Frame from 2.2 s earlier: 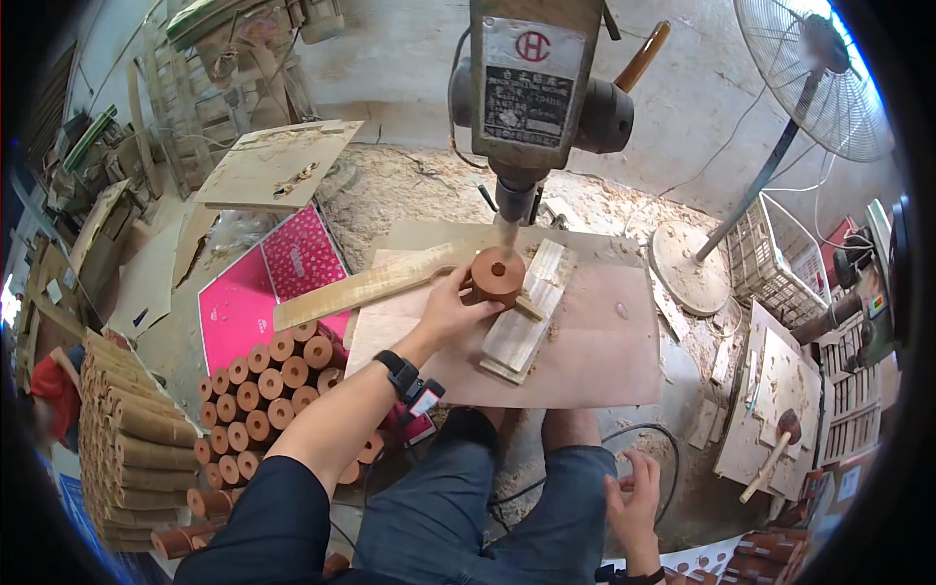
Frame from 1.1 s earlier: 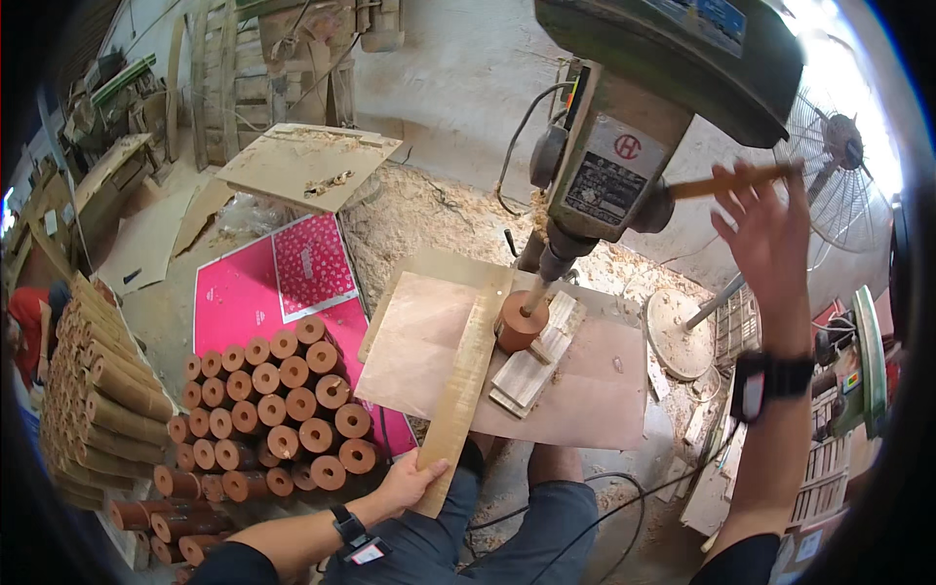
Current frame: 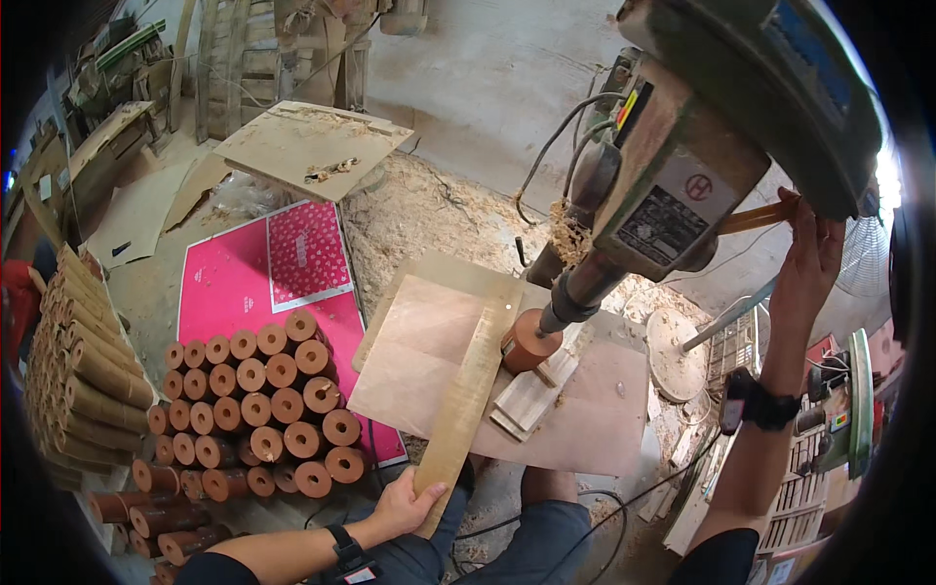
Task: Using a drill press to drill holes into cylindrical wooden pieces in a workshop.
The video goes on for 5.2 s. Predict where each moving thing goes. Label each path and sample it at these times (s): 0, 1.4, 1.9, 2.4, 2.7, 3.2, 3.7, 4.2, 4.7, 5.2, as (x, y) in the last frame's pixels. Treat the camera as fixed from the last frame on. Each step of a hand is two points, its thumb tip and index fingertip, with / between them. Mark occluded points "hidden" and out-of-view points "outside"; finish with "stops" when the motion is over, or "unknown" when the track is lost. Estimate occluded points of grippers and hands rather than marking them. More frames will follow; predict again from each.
brown wooden cylinder with center hole: (531, 339) (531, 339) (528, 335) (567, 515) outside outside hidden hidden hidden hidden
brown wooden cylinder with center hole: hidden hidden hidden hidden hidden hidden hidden (316, 479) (377, 417) (512, 331)
long flat wooden clamping lever: (467, 398) (426, 349) (408, 311) stops
orange-brown drill press feed handle: (755, 218) (732, 188) stops
left hand: (444, 485)/(426, 476) (343, 417)/(330, 377) (541, 371)/(528, 316) (579, 544)/(578, 497) outside/(630, 568) (464, 500)/(476, 470) (289, 478)/(268, 445) (330, 494)/(307, 460) (386, 438)/(369, 368) (506, 361)/(495, 313)
right hand: (805, 210)/(805, 185) (689, 294)/(691, 304) (586, 533)/(591, 519) (652, 508)/(688, 492) outside/(651, 578) outside outside outside (624, 545)/(652, 523) (638, 501)/(663, 476)

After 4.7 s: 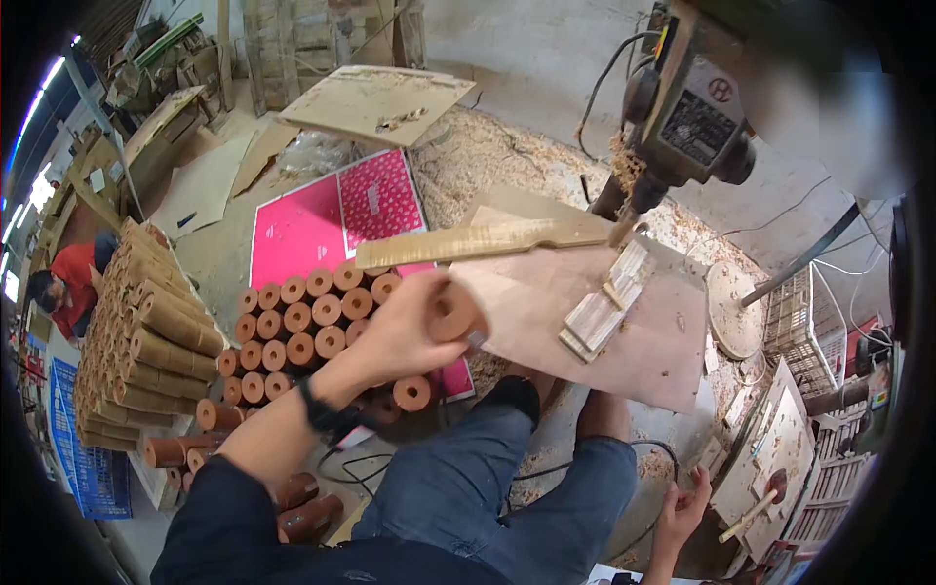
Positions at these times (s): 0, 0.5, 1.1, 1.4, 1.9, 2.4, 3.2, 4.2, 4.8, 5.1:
brown wooden cylinder with center hole: (455, 314) (579, 250) (596, 260) (597, 263) (597, 263) (597, 263) (597, 263) (597, 263) (597, 263) (593, 251)
long flat wooden clamping lever: (480, 240) (480, 240) (480, 240) (484, 240) (522, 334) (528, 326) (536, 323) (537, 322) (479, 242) (494, 222)
orange-brown drill press feed handle: (766, 115) (766, 115) (766, 115) (765, 115) (785, 120) (735, 243) (788, 133) (780, 131) (762, 120) hidden
left hand: (460, 345)/(447, 277) (573, 283)/(563, 238) (579, 288)/(569, 246) (415, 226)/(388, 210) (504, 406)/(500, 404) (506, 412)/(501, 405) (506, 413)/(503, 402) (506, 413)/(493, 409) (416, 254)/(389, 216) (596, 294)/(586, 245)
right hand: (675, 489)/(703, 467) (693, 437)/(718, 411) (781, 200)/(775, 192) (803, 114)/(762, 106) (834, 129)/(787, 105) (727, 291)/(735, 247) (836, 128)/(840, 111) (824, 108)/(818, 102) (739, 370)/(746, 344) (673, 507)/(682, 488)

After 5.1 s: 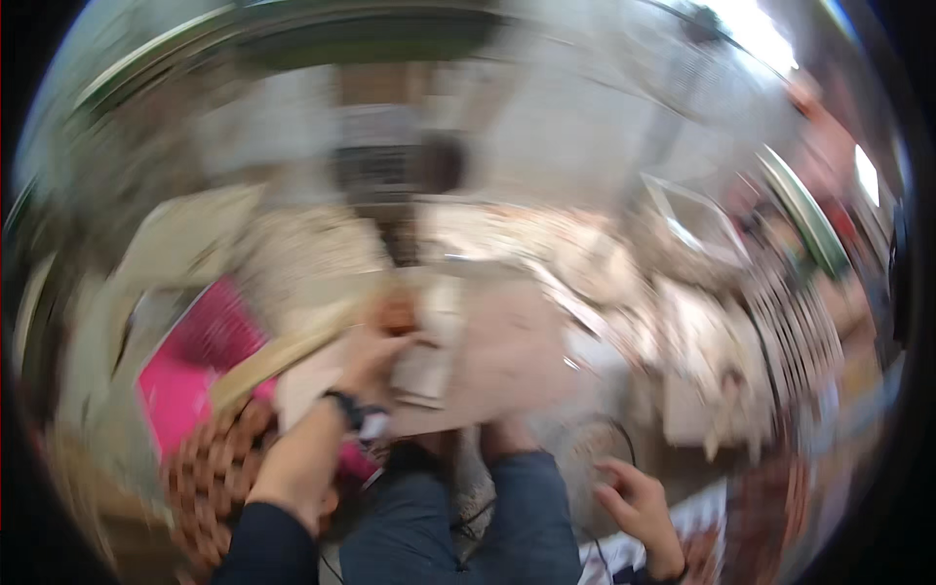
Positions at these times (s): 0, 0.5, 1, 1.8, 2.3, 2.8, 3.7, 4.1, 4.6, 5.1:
brown wooden cylinder with center hole: (393, 312) (568, 540) outside outside hidden hidden hidden hidden hidden hidden
brown wooden cylinder with center hole: hidden hidden hidden hidden hidden hidden (191, 551) (235, 497) (321, 359) (372, 321)
left hand: (418, 346)/(393, 304) (514, 555)/(545, 503) (439, 513)/(439, 467) (336, 496)/(317, 446) (280, 549)/(250, 500) unknown
right hand: (600, 490)/(599, 469) (528, 567)/(574, 508) outside (621, 569)/(619, 567) (653, 557)/(653, 555) (615, 438)/(613, 428) outside (434, 486)/(431, 467) (487, 472)/(491, 449) (539, 465)/(549, 451)

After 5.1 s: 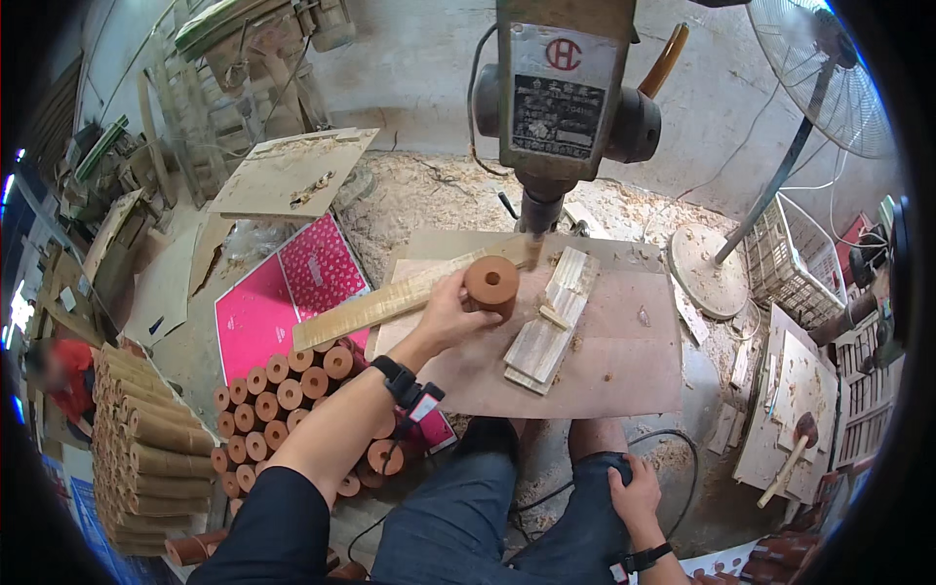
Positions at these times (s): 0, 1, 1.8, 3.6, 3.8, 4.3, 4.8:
brown wooden cylinder with center hole: (490, 285) (524, 286) (524, 289) (524, 289) (524, 289) (524, 289) (462, 344)
long flat wooden clamping lever: (389, 300) (389, 300) (480, 364) (484, 352) (482, 350) (413, 299) (405, 297)
orange-brown drill press feed handle: (664, 60) (664, 60) (717, 71) (708, 110) (674, 63) (663, 63) (663, 63)
left hand: (497, 317)/(483, 269) (503, 324)/(494, 276) (471, 454)/(462, 442) (486, 464)/(450, 431) (491, 469)/(446, 424) (409, 335)/(376, 289) (477, 366)/(454, 328)
right hand: (615, 473)/(628, 459) (717, 210)/(708, 203) (789, 39)/(724, 40) (806, 152)/(788, 134) (719, 20)/(710, 23) (676, 353)/(674, 326) (715, 457)/(697, 442)

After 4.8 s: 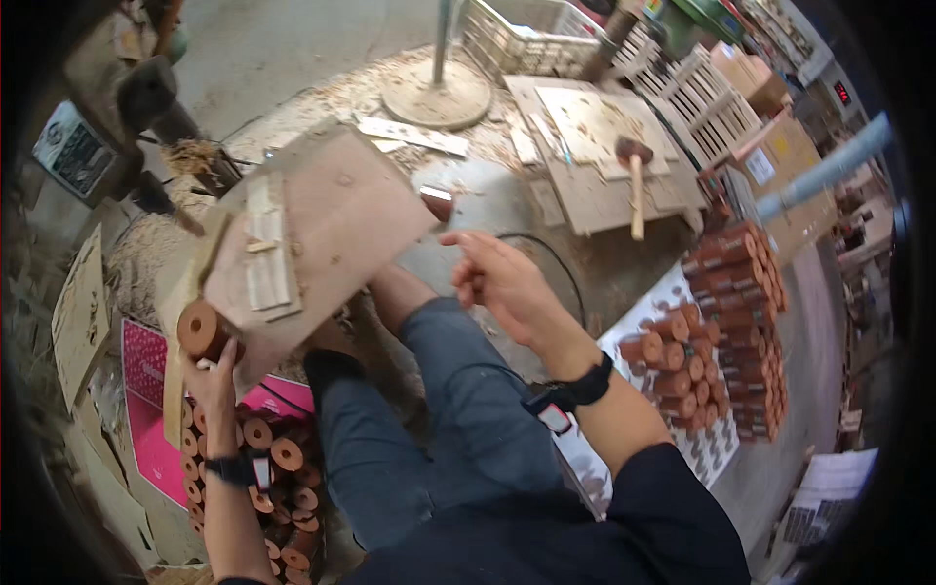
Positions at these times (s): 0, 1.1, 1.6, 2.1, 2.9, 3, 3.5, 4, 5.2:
brown wooden cylinder with center hole: hidden hidden outside outside (206, 270) (212, 267) (228, 248) stops
long flat wooden clamping lever: (183, 300) (183, 300) (183, 300) (183, 300) (183, 300) (183, 300) (183, 300) (201, 329) (263, 323)
left hand: (236, 336)/(207, 324) (246, 489)/(221, 478) outside outside (238, 277)/(184, 275) (239, 277)/(185, 270) (255, 270)/(220, 254) (179, 404)/(175, 418) (311, 400)/(306, 391)
right hand: (473, 241)/(448, 241) (628, 356)/(633, 351) (500, 281)/(501, 261) (475, 292)/(461, 265) (459, 305)/(454, 282) (457, 313)/(449, 285) (403, 293)/(390, 265) (232, 18)/(245, 30) (237, 46)/(239, 23)

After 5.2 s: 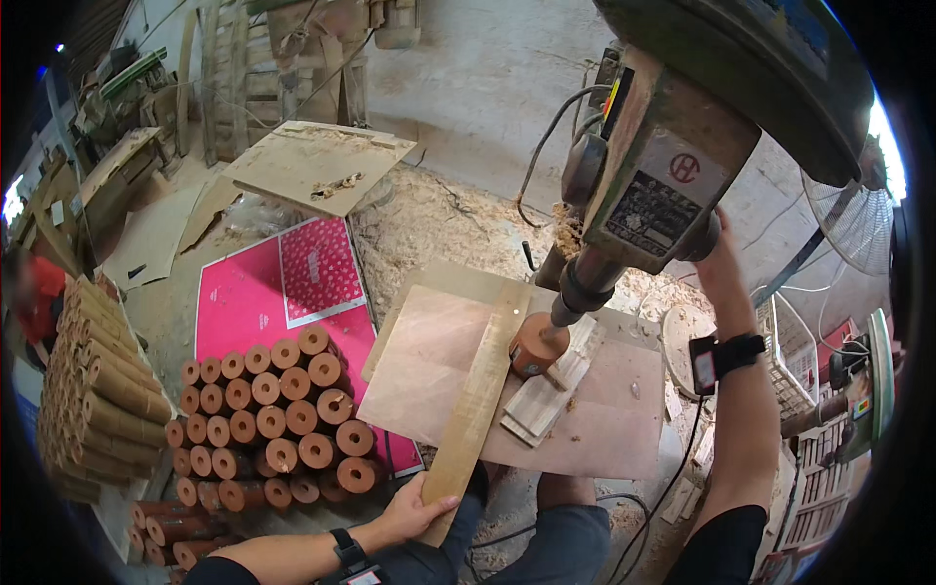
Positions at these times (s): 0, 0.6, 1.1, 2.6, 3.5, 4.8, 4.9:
brown wooden cylinder with center hole: (537, 344) (537, 344) (537, 344) (538, 340) outside outside (470, 529)
long flat wooden clamping lever: (477, 402) (478, 404) (482, 403) (413, 324) stops
orange-brown drill press feed handle: hidden (751, 202) (669, 296) (713, 168) hidden hidden hidden
left hand: (457, 496)/(450, 479) (458, 497)/(447, 481) (457, 497)/(447, 481) (541, 374)/(523, 313) outside outside/(482, 558) (460, 554)/(469, 492)
right hand: (691, 226)/(699, 203) (798, 183)/(825, 166) (669, 299)/(655, 317) (637, 556)/(640, 537) outside outside/(509, 580) outside/(541, 565)

